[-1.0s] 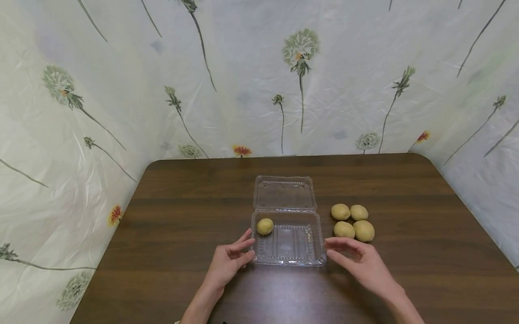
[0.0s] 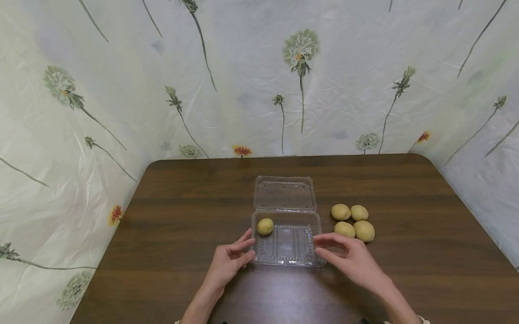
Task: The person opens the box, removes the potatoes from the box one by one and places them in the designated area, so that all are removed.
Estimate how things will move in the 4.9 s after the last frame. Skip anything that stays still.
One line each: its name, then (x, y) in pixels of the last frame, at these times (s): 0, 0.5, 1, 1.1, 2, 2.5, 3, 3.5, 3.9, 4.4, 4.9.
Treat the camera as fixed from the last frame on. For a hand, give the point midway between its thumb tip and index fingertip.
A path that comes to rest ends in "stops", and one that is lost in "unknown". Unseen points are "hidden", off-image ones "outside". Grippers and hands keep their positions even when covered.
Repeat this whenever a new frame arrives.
right hand: (323, 242) (317, 239) (313, 238) (312, 238) (302, 237) (298, 238) (295, 237) (291, 234) (287, 233) (284, 231) (281, 229)

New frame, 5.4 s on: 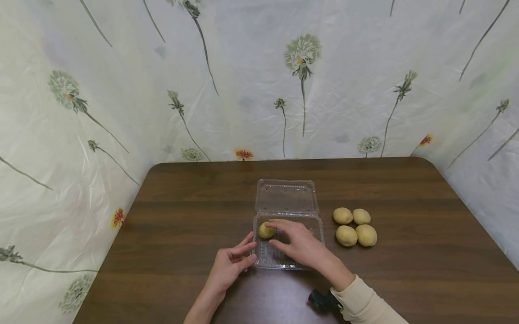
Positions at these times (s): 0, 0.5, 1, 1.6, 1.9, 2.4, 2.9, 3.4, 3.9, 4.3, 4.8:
small yellow potato: (267, 230) (267, 230) (267, 233) (268, 235) (268, 235) (270, 234) (273, 235) (278, 236) (283, 237) (286, 242) (291, 244)
right hand: (277, 231) (275, 230) (274, 231) (274, 234) (274, 234) (275, 232) (279, 230) (285, 230) (291, 232) (294, 236) (298, 238)

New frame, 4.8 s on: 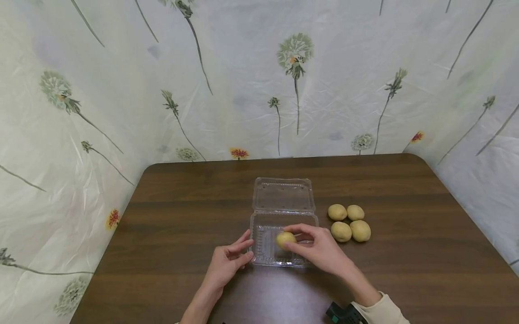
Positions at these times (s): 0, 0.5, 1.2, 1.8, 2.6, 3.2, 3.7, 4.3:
small yellow potato: (286, 240) (290, 242) (294, 244) (299, 245) (306, 247) (314, 245) (320, 243) (328, 246)
right hand: (294, 234) (297, 237) (301, 239) (308, 240) (314, 241) (322, 239) (329, 238) (337, 239)

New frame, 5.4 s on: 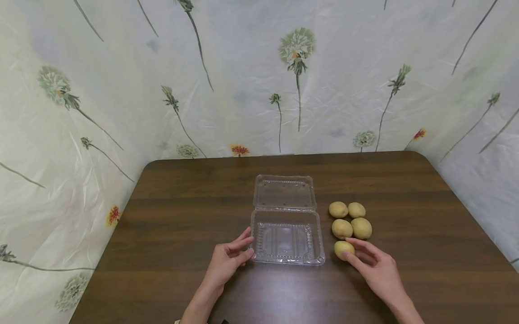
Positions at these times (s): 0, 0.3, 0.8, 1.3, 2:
small yellow potato: (344, 250) (348, 251) (354, 250) (356, 247) hidden
right hand: (352, 242) (356, 243) (361, 241) (364, 238) unknown

